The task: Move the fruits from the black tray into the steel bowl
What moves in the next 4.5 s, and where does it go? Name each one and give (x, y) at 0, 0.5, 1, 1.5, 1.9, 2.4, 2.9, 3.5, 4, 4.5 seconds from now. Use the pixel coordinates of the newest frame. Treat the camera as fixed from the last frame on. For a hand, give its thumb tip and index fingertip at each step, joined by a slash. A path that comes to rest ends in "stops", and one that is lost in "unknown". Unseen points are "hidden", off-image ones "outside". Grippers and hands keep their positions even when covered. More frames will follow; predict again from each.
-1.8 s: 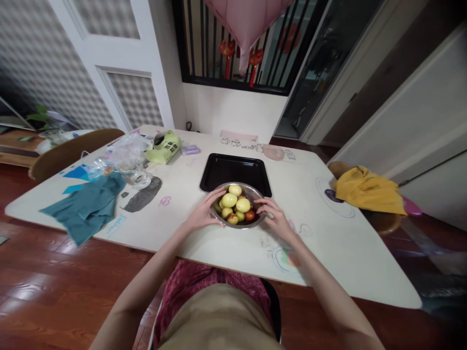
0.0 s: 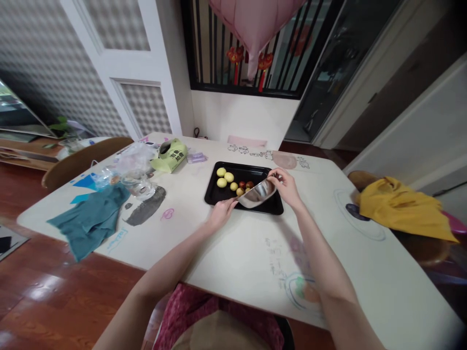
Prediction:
steel bowl: (256, 194) (262, 193) (258, 203) (254, 226) (249, 233) (239, 232) stops
small yellow fruit: hidden hidden (247, 196) (247, 196) (247, 196) (247, 196) (247, 196) (254, 195) (245, 222) (244, 224)
left hand: (237, 202)/(240, 202) (240, 203)/(243, 208) (234, 200)/(234, 208) (220, 196)/(232, 211) (221, 193)/(232, 209) (219, 189)/(229, 205) (229, 195)/(233, 207) (228, 217)/(234, 221) stops
right hand: (268, 176)/(269, 179) (274, 171)/(276, 177) (269, 191)/(275, 197) (258, 248)/(257, 254) (244, 269)/(239, 266) (218, 269)/(221, 254) (253, 198)/(244, 196) (253, 201)/(247, 197) (246, 227)/(239, 227) (247, 227)/(239, 228)

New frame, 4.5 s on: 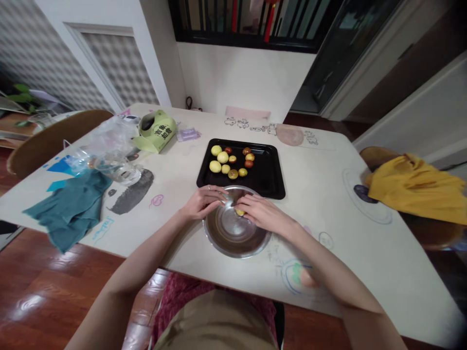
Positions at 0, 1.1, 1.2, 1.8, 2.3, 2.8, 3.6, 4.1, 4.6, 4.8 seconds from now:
small yellow-green fruit: (242, 172) (242, 172) (241, 173) (246, 179) (250, 181) (243, 191) (228, 214) stops
left hand: (220, 204)/(227, 208) (219, 203)/(227, 208) (220, 203)/(227, 208) (220, 203)/(227, 208) (220, 203)/(227, 208) (220, 204)/(227, 209) (219, 203)/(226, 209) (215, 185)/(226, 183) (214, 179)/(225, 176) (216, 187)/(228, 189)
right hand: (243, 214)/(235, 214) (250, 181)/(242, 170) (249, 182)/(241, 170) (248, 184)/(242, 178) (248, 185)/(245, 181) (243, 196)/(236, 189) (231, 217)/(226, 212) (246, 179)/(239, 173) (242, 179)/(232, 175) (240, 181)/(233, 176)

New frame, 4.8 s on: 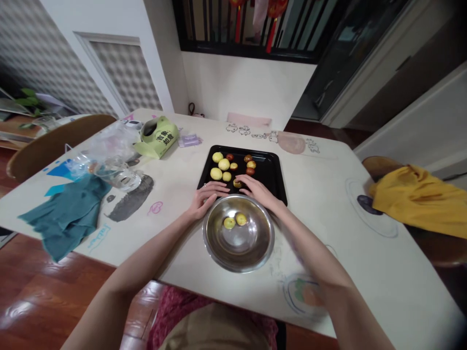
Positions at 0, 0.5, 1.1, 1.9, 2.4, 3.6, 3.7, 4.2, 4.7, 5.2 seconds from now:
brownish yellow fruit: (237, 183) (249, 187) (245, 235) (240, 242) stops
red fruit: (250, 171) (250, 171) (250, 171) (250, 171) (249, 171) (251, 185) (250, 193) (231, 239) (229, 244) (228, 241)
left hand: (216, 196)/(229, 198) (218, 199)/(229, 206) (220, 203)/(229, 209) (220, 200)/(231, 209) (220, 201)/(231, 209) (220, 201)/(230, 209) (220, 201)/(230, 210) (220, 201)/(229, 210) (220, 201)/(229, 210) (218, 200)/(231, 205)
right hand: (240, 189)/(233, 184) (250, 194)/(246, 186) (252, 236)/(241, 233) (253, 195)/(253, 195) (257, 183)/(246, 170) (253, 190)/(245, 183) (252, 197)/(242, 189) (238, 241)/(226, 237) (232, 247)/(229, 244) (255, 188)/(249, 184)

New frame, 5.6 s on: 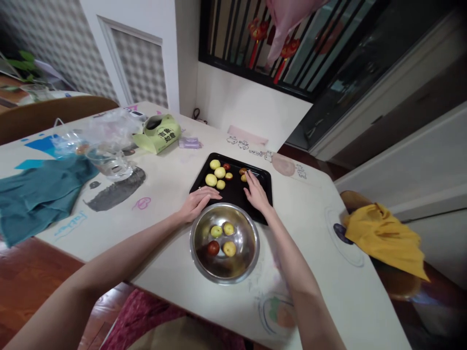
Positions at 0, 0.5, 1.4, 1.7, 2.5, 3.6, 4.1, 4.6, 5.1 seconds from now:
red and yellow mottled fruit: (244, 178) (247, 187) (239, 236) stops
greenish yellow fruit: (220, 185) (220, 185) (220, 185) (220, 185) (220, 185) (223, 184) (214, 199) (226, 216) (211, 228)
left hand: (209, 197)/(222, 200) (208, 197)/(221, 201) (211, 206)/(222, 210) (211, 208)/(222, 212) (209, 195)/(220, 194) (225, 189)/(229, 181) (226, 205)/(226, 196) (226, 223)/(235, 216) (211, 234)/(218, 228)
right hand: (246, 189)/(244, 172) (246, 191)/(242, 184) (239, 240)/(232, 238) (240, 244)/(230, 239) (248, 232)/(241, 227) (254, 248)/(243, 238) (254, 251)/(243, 240) stops

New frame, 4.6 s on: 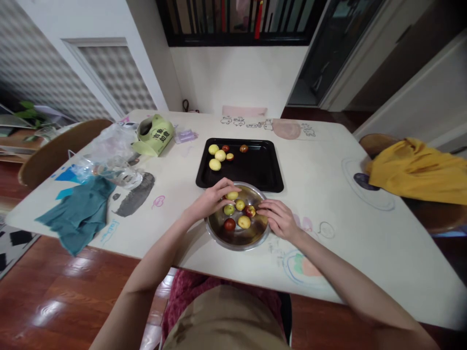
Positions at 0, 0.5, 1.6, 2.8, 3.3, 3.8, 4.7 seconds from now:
greenish yellow fruit: (232, 194) (222, 208) (224, 215) stops
red-brown and yellow fruit: (244, 149) (244, 149) (244, 149) (242, 155) (240, 203) (237, 213) (236, 214)
left hand: (234, 200)/(242, 193) (224, 214)/(229, 207) (232, 203)/(233, 202) (232, 197)/(234, 200) (231, 197)/(233, 199) (230, 194)/(230, 196) (226, 188)/(228, 191)
right hand: (267, 219)/(255, 214) (267, 219)/(254, 214) (272, 210)/(259, 205) (242, 160)/(237, 155) (240, 209)/(234, 202) (239, 218)/(228, 214) (254, 203)/(246, 201)

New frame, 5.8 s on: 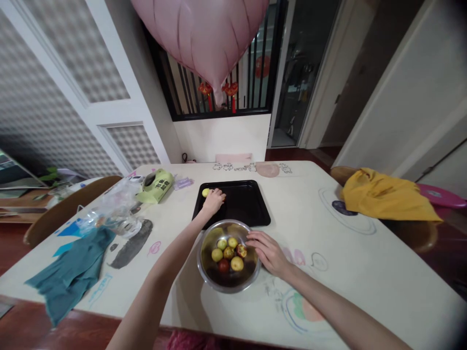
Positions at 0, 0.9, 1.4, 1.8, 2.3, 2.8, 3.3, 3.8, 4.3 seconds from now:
small orange-yellow and red fruit: hidden (226, 232) (234, 250) (240, 246) (241, 255) (241, 256) (241, 263) stops
left hand: (222, 202)/(225, 199) (228, 239)/(232, 229) (229, 255)/(238, 248) (226, 246)/(231, 240) (225, 242)/(231, 240) (225, 243)/(231, 242) (224, 243)/(231, 243) (225, 240)/(231, 242) (224, 238)/(230, 241)
right hand: (256, 249)/(244, 245) (253, 246)/(244, 242) (232, 255)/(233, 242) (240, 252)/(238, 244) (241, 261)/(234, 251) (241, 262)/(235, 258) (240, 265)/(234, 267) (252, 236)/(243, 240) (228, 200)/(219, 192)

